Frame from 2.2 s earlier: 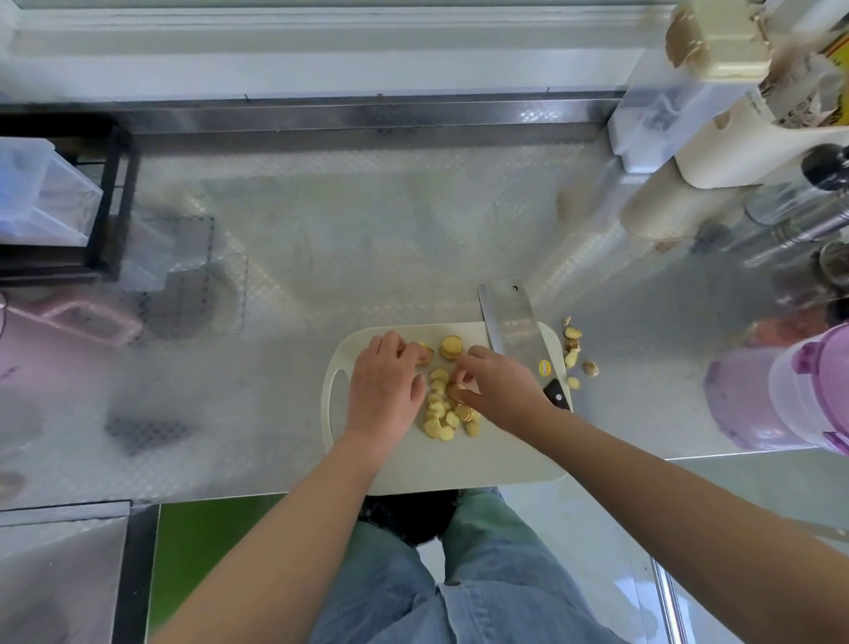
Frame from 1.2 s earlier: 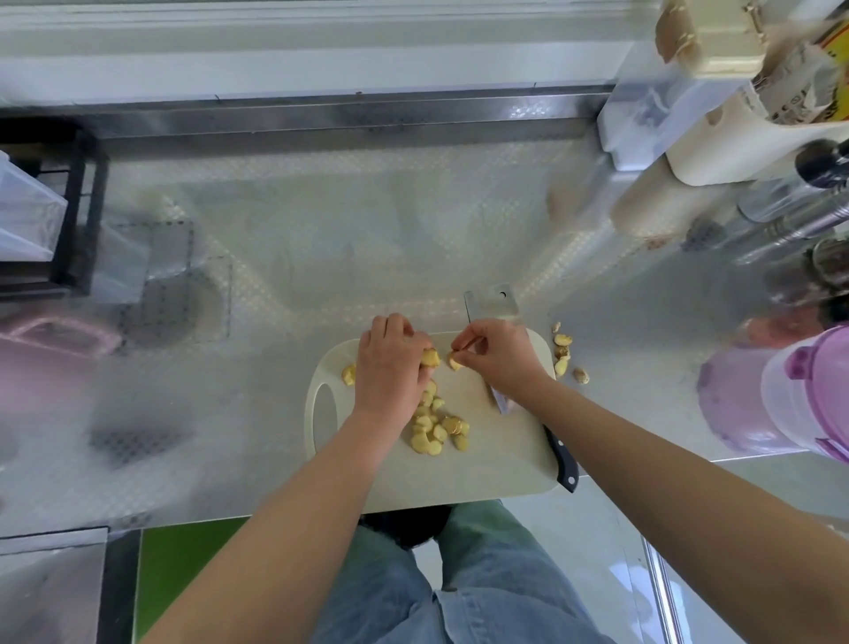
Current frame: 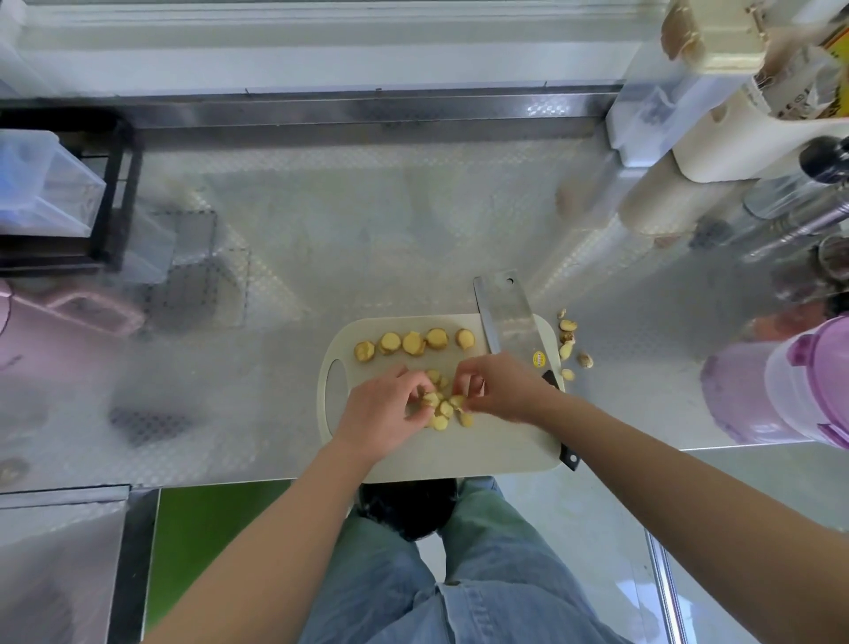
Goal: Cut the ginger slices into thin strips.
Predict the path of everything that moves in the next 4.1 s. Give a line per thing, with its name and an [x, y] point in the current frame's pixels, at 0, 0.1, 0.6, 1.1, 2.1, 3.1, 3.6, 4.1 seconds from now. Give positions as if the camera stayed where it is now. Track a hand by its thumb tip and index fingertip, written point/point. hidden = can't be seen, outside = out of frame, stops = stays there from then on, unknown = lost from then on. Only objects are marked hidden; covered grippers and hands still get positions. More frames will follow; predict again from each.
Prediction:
angular ginger slice: [431, 398] [430, 399] [429, 404] [427, 404] [407, 371] [396, 389] [372, 377] hidden
left hand: [432, 402]/[429, 388] [433, 403]/[429, 389] [431, 417]/[427, 400] [424, 409]/[416, 405] [408, 372]/[403, 373] [400, 392]/[402, 387] [373, 380]/[366, 369] [386, 384]/[383, 381]
right hand: [464, 404]/[458, 394] [465, 402]/[458, 390] [458, 398]/[459, 393] [441, 407]/[446, 405] [447, 360]/[443, 353] [451, 381]/[464, 378] [393, 370]/[400, 365] [398, 374]/[397, 369]

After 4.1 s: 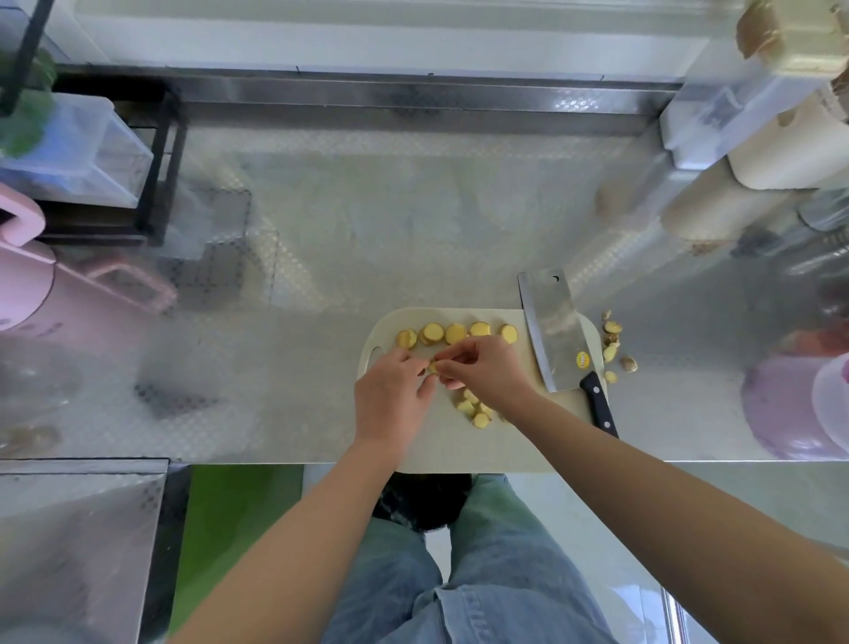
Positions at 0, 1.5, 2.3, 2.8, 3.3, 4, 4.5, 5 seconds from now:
left hand: [428, 376]/[424, 372] [464, 412]/[464, 397] [468, 381]/[463, 379] [472, 373]/[474, 363] [473, 382]/[468, 367] [453, 362]/[448, 356] [447, 362]/[440, 352] [443, 363]/[437, 362]
right hand: [441, 365]/[440, 361] [492, 402]/[498, 401] [496, 380]/[497, 380] [503, 373]/[503, 372] [495, 360]/[496, 359] [476, 361]/[478, 360] [480, 362]/[480, 363] [479, 357]/[474, 357]

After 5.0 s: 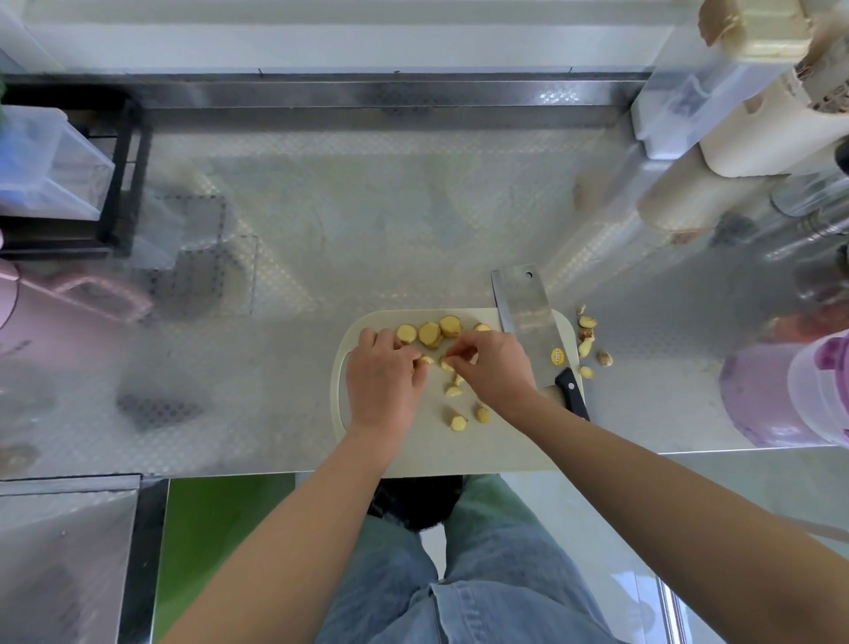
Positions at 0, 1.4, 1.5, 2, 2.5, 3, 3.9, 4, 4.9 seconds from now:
small round ginger slice: hidden hidden hidden hidden hidden [467, 400] [476, 361] stops
left hand: [417, 366]/[411, 365] [452, 395]/[447, 385] [453, 396]/[448, 383] [449, 398]/[440, 394] [443, 399]/[446, 397] [443, 389]/[444, 382] [456, 374]/[453, 376] [457, 370]/[453, 370] [456, 385]/[460, 381]
right hand: [453, 358]/[448, 357] [489, 394]/[487, 391] [489, 396]/[488, 394] [469, 403]/[472, 400] [450, 410]/[452, 392] [465, 411]/[473, 400] [476, 362]/[480, 356] [476, 361]/[480, 355] [482, 365]/[480, 360]

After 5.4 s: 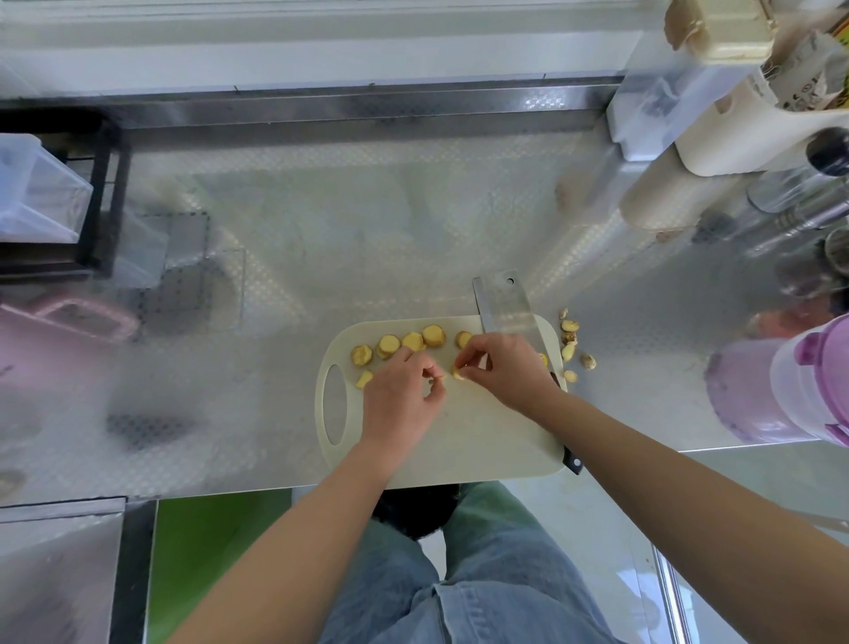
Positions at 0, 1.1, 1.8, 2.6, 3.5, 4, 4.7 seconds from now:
steel cleaver with black handle: [511, 323] [511, 323] [511, 323] [533, 353] [520, 367] [517, 361] [517, 370]
small ginger slice: hidden [450, 404] [463, 411] hidden [503, 401] [513, 405] [513, 402]
left hand: [437, 382]/[435, 376] [455, 409]/[444, 394] [467, 414]/[457, 415] [466, 413]/[461, 411] [494, 397]/[493, 402] [502, 399]/[503, 410] [508, 394]/[502, 412]
right hand: [462, 369]/[458, 366] [458, 402]/[453, 402] [517, 373]/[514, 360] [548, 401]/[564, 397] [545, 414]/[545, 409] [543, 405]/[543, 407] [546, 416]/[545, 416]

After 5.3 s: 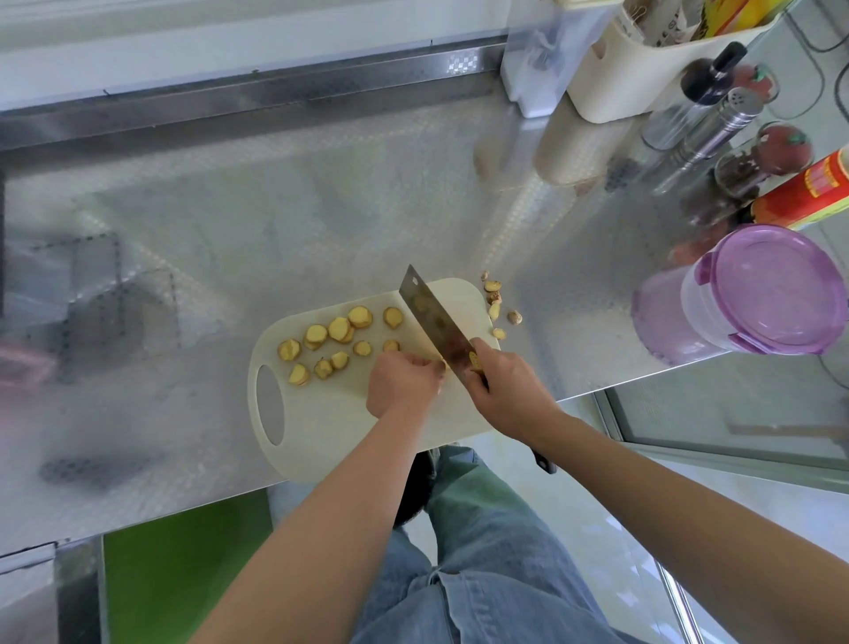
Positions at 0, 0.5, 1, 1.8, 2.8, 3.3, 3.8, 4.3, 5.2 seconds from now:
steel cleaver with black handle: [442, 325] [442, 324] [436, 327] [435, 333] [468, 320] [457, 314] [444, 334] [442, 335] [436, 332]
round ginger slice: [393, 317] [393, 317] [393, 317] [393, 317] [394, 316] [415, 339] [435, 361] [440, 367] [442, 368]
small ginger slice: [443, 365] [445, 365] [444, 373] [443, 373] hidden hidden hidden [463, 339] [463, 339]
left hand: [439, 365]/[439, 378] [439, 368]/[441, 382] [442, 366]/[440, 380] [441, 369]/[442, 378] [387, 324]/[387, 320] [399, 315]/[396, 313] [435, 359]/[440, 377] [431, 362]/[432, 378] [436, 365]/[438, 384]
right hand: [467, 366]/[470, 368] [470, 367]/[473, 371] [467, 371]/[467, 370] [468, 372]/[468, 376] [482, 358]/[481, 355] [477, 350]/[473, 341] [470, 370]/[473, 373] [470, 373]/[474, 379] [465, 372]/[464, 365]

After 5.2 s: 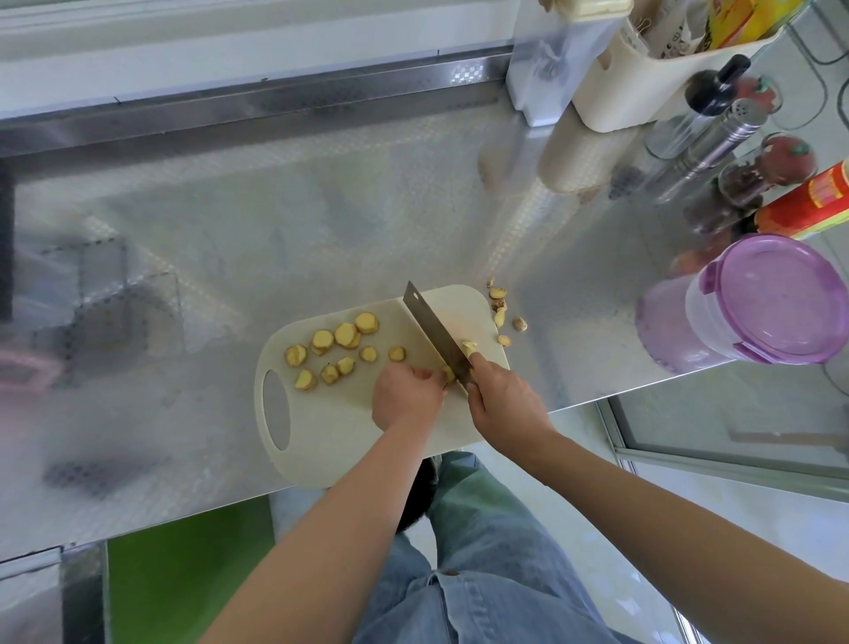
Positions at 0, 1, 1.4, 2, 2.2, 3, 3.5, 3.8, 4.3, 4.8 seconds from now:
right hand: [471, 379]/[470, 372] [468, 371]/[466, 355] [466, 376]/[467, 373] [467, 371]/[465, 364] [465, 376]/[466, 372] [464, 381]/[464, 372] [463, 368]/[463, 351] [462, 376]/[460, 366] stops

